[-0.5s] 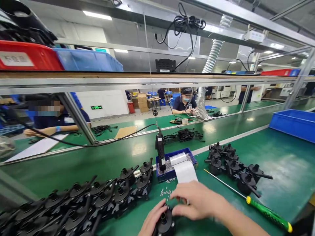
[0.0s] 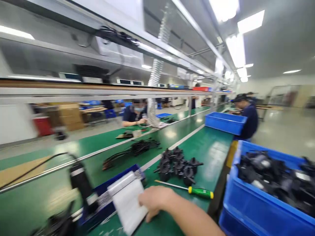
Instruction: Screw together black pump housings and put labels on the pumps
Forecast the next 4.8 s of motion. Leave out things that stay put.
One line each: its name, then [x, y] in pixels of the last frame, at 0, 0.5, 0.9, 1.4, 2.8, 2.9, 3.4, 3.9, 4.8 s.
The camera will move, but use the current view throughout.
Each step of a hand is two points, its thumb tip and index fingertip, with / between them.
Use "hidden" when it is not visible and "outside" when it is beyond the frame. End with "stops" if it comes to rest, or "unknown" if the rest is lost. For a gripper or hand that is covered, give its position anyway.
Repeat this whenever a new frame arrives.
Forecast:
white label strip: [129, 203] [130, 187] [122, 195] [117, 195] [114, 200] [113, 201] [110, 202] [113, 200] [108, 218]
right hand: [151, 222]/[143, 209] [138, 189]/[137, 184] [135, 199]/[130, 186] [130, 196]/[130, 197] [131, 187]/[127, 177] [131, 188]/[126, 176] [126, 194]/[122, 176] [122, 200]/[115, 184] [131, 180]/[144, 155]

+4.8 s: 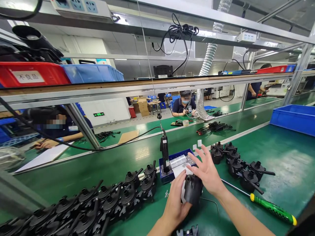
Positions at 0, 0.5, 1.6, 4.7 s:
black pump: [193, 189] [184, 184] [179, 180] hidden
small silver label: [189, 170] [187, 166] [181, 183] hidden
left hand: [192, 195]/[185, 176] [185, 191]/[180, 175] [179, 183]/[175, 171] unknown
right hand: [194, 164]/[202, 145] [193, 164]/[199, 149] [185, 175]/[191, 154] [206, 154]/[216, 138]

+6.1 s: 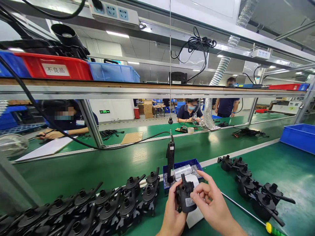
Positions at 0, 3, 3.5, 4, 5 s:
black pump: hidden hidden [250, 191] [254, 193] [186, 195]
right hand: [192, 191]/[196, 172] outside outside [257, 199]/[254, 176] [193, 190]/[194, 200]

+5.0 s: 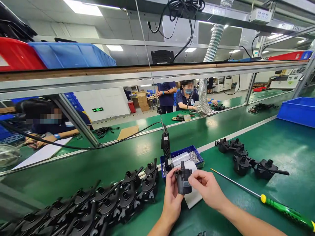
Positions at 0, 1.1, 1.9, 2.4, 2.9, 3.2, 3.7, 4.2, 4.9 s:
white label strip: [192, 189] [192, 189] [192, 189] [191, 184] [189, 180] [185, 176] stops
black pump: [184, 181] [184, 181] [243, 192] hidden hidden hidden hidden hidden hidden
right hand: [188, 178]/[191, 185] [187, 185]/[188, 186] [234, 201]/[240, 172] unknown

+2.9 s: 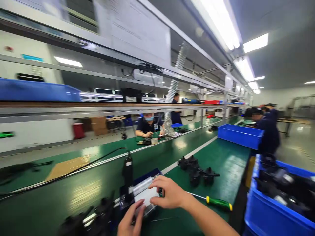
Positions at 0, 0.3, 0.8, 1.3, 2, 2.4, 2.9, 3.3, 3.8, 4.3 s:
white label strip: [147, 199] [144, 199] [143, 198] [144, 197] [145, 198] [145, 197] [148, 198] [151, 208] stops
small silver label: hidden hidden hidden hidden hidden hidden hidden [155, 183] [139, 202] [132, 235]
right hand: [151, 203]/[149, 190] [151, 201]/[148, 190] [150, 197]/[150, 196] [150, 192]/[151, 197] [151, 192]/[149, 183] [152, 194]/[150, 183] [151, 192]/[158, 171] [161, 182]/[165, 168] [144, 222]/[143, 194] [139, 216]/[143, 192]

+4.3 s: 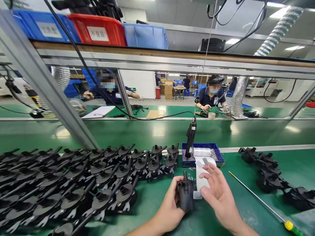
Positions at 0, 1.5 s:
small silver label: [197, 195] [188, 203]
right hand: [205, 185]/[209, 165] [194, 198]/[201, 171]

